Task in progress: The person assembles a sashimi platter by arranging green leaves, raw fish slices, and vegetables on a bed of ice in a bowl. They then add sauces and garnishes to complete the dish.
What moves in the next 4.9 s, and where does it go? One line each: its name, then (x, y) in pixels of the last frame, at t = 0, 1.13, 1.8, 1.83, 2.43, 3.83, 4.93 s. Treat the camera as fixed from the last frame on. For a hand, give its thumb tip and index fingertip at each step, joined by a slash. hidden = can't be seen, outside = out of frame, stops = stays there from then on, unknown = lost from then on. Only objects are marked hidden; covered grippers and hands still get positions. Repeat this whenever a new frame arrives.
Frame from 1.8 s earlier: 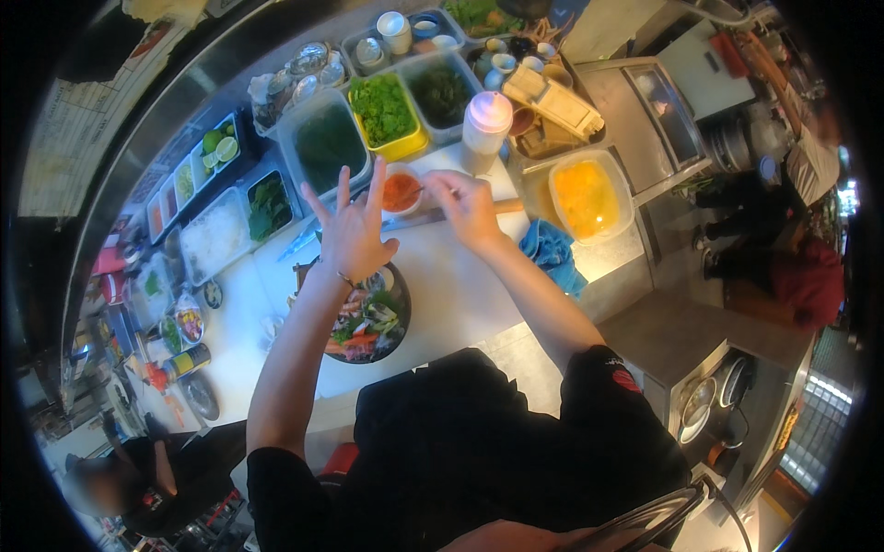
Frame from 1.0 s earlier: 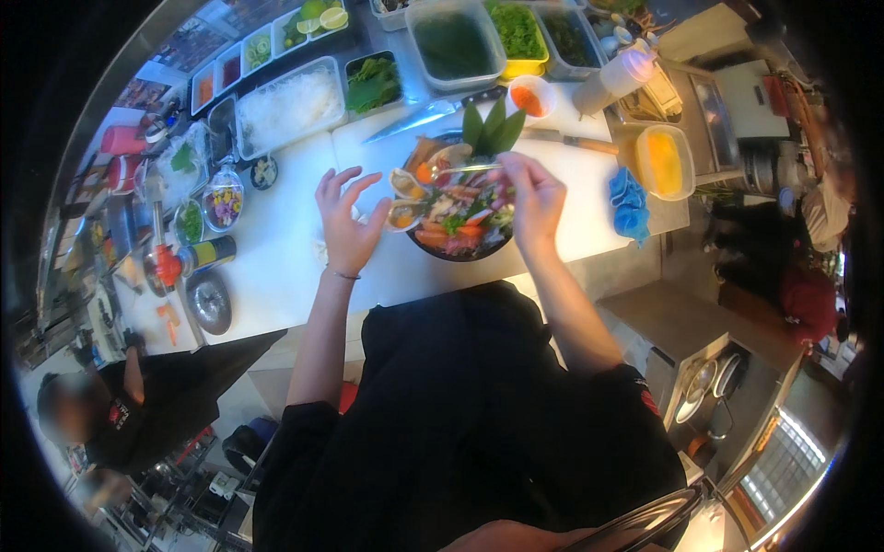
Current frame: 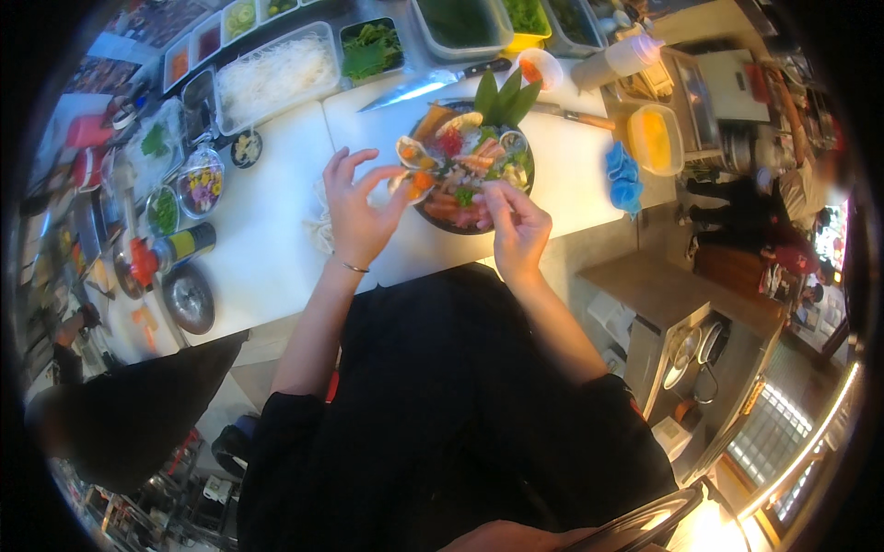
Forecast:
steel bowl of chopped green onions: (163, 211) (163, 211) (163, 211) (163, 211) (162, 215) (334, 236) (307, 246)
long metal spoon: (453, 184) (555, 79) hidden hidden hidden hidden hidden
left hand: (403, 187)/(400, 173) (219, 152)/(215, 153) (210, 93)/(206, 91) (218, 100)/(214, 97) (180, 227)/(181, 229) (338, 254)/(331, 252) (328, 255)/(319, 259)
right hand: (490, 191)/(481, 184) (590, 78)/(584, 75) (594, 150)/(596, 134) (570, 139)/(571, 121) (200, 263)/(181, 210) (363, 265)/(359, 251) (438, 171)/(430, 172)

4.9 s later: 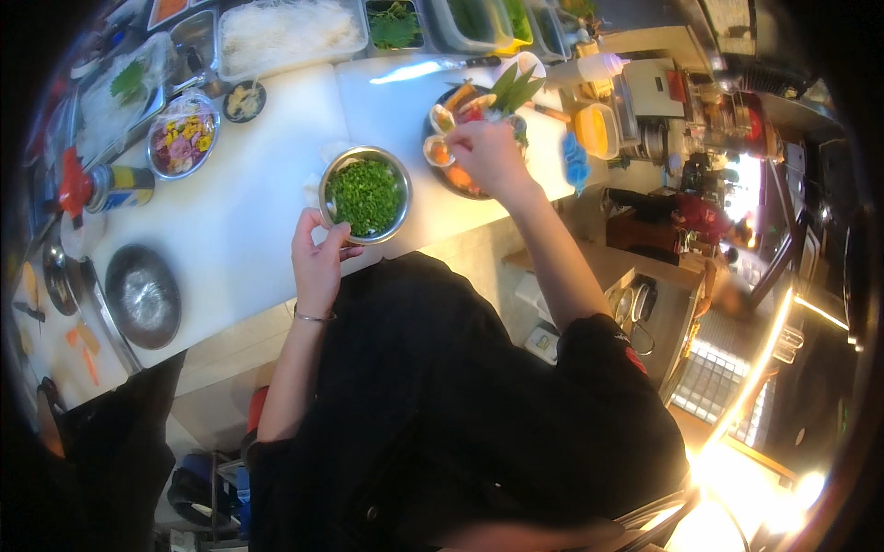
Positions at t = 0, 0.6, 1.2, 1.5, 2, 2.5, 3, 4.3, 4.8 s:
steel bowl of chopped green onions: (365, 195) (361, 194) (285, 200) (214, 229) (173, 227) stops
left hand: (343, 222)/(331, 227) (342, 220)/(329, 226) (289, 240)/(279, 244) (226, 264)/(218, 266) (192, 267)/(189, 270) (195, 270)/(191, 272) (224, 267)/(213, 258) outside outside
right hand: (460, 141)/(450, 142) (454, 147)/(439, 146) (317, 241)/(296, 229) (225, 187)/(204, 176) (175, 74)/(179, 41) (146, 111)/(130, 90) (204, 109)/(195, 81) (580, 167)/(580, 157) (580, 154)/(579, 141)

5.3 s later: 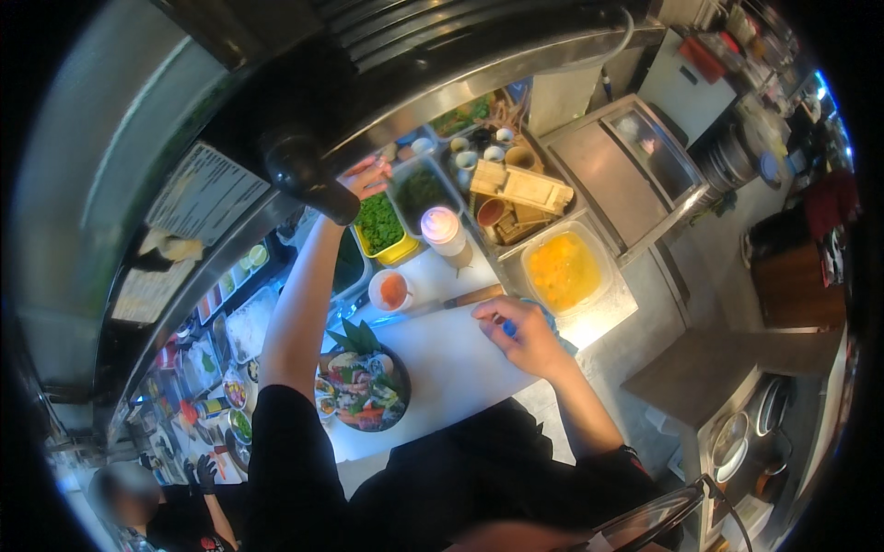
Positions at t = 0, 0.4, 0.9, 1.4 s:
small metal fork: hidden (325, 274) (284, 386) hidden
small metal fork: hidden (347, 281) (312, 365) hidden
left hand: (380, 163)/(383, 160) (320, 275)/(323, 262) (296, 387)/(289, 375) (336, 403)/(334, 396)
right hand: (485, 327)/(478, 312) (343, 294)/(336, 274) (310, 369)/(312, 362) (318, 370)/(323, 367)

